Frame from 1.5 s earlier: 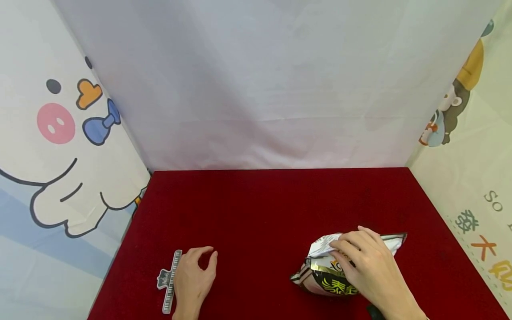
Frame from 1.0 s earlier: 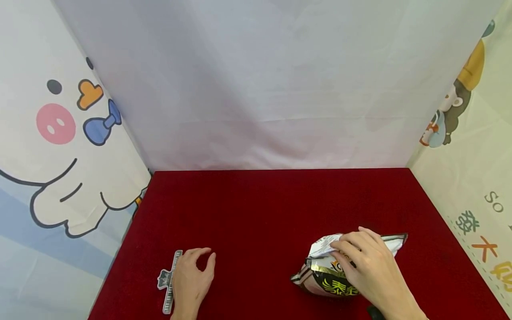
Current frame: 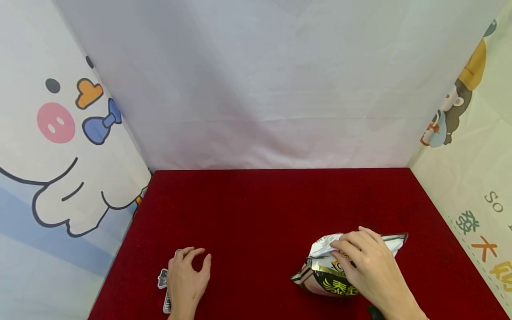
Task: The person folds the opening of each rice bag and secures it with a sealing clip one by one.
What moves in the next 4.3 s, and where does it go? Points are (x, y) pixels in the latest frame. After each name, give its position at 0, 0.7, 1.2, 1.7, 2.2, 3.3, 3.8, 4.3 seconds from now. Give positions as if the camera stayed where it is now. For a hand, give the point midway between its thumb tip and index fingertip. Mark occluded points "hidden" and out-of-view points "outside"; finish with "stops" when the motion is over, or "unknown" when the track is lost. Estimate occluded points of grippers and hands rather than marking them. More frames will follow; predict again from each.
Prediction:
left hand: (208, 247) (204, 248) (200, 250) (195, 251) (184, 252) (167, 273) (169, 267) (173, 269)

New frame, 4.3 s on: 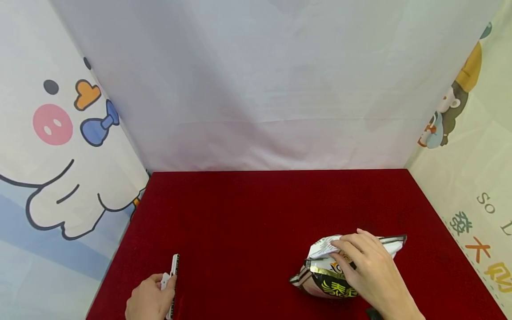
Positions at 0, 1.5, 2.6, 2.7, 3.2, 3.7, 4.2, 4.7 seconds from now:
gray sealing clip: (172, 276) (176, 252) (180, 247) (181, 246) (180, 246) (176, 246) (180, 247) (186, 246)
left hand: (171, 271) (180, 256) (183, 253) (184, 252) (186, 251) (185, 251) (190, 251) (195, 251)

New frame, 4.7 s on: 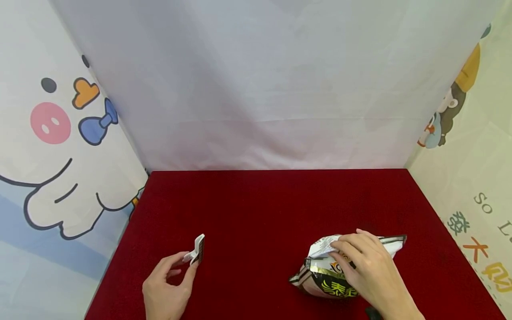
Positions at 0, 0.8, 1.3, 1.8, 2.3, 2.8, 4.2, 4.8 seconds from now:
gray sealing clip: (196, 251) (204, 249) (213, 250) (222, 251) (229, 251) (233, 251) (246, 252) (254, 251)
left hand: (195, 251) (202, 251) (208, 251) (216, 251) (223, 252) (227, 252) (240, 254) (246, 252)

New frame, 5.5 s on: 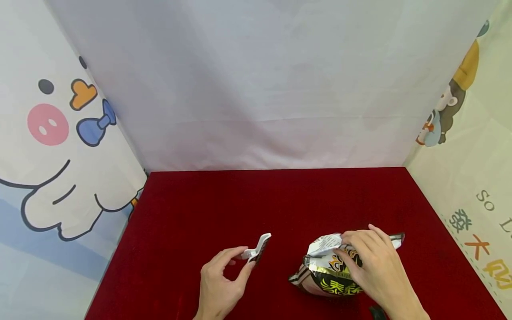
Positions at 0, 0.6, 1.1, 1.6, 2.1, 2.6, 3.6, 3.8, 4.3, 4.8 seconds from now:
gray sealing clip: (258, 248) (264, 250) (273, 253) (277, 254) (290, 259) (292, 259) (295, 256) (297, 256) (300, 256) (303, 254)
left hand: (250, 250) (256, 252) (262, 254) (266, 255) (277, 258) (279, 258) (283, 255) (284, 255) (286, 254) (290, 253)

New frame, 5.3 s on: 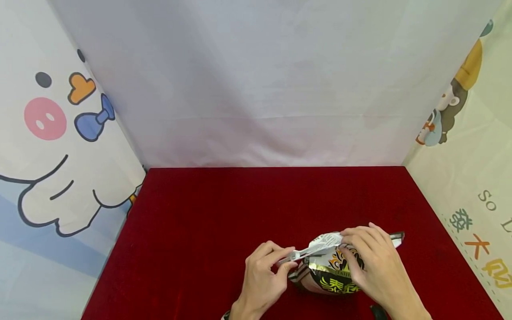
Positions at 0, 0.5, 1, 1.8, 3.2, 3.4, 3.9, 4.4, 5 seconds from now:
gray sealing clip: (305, 252) (309, 253) (313, 253) (315, 252) (319, 251) (320, 251) (322, 251) stops
left hand: (290, 250) (294, 250) (299, 250) (299, 251) (305, 248) (306, 248) (308, 246) stops
right hand: (334, 241) (335, 241) (336, 242) (347, 238) (351, 238) stops

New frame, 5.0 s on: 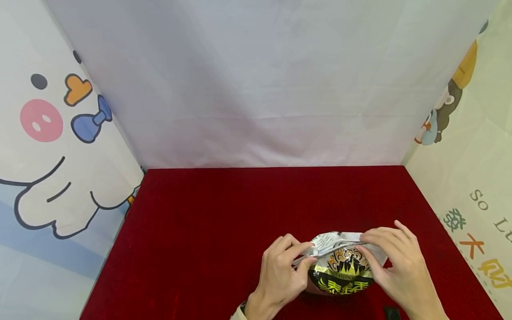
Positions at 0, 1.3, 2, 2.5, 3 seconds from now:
left hand: (309, 246) (315, 248) (310, 252) (306, 257) unknown
right hand: (351, 240) (352, 242) (357, 243) (376, 237) unknown

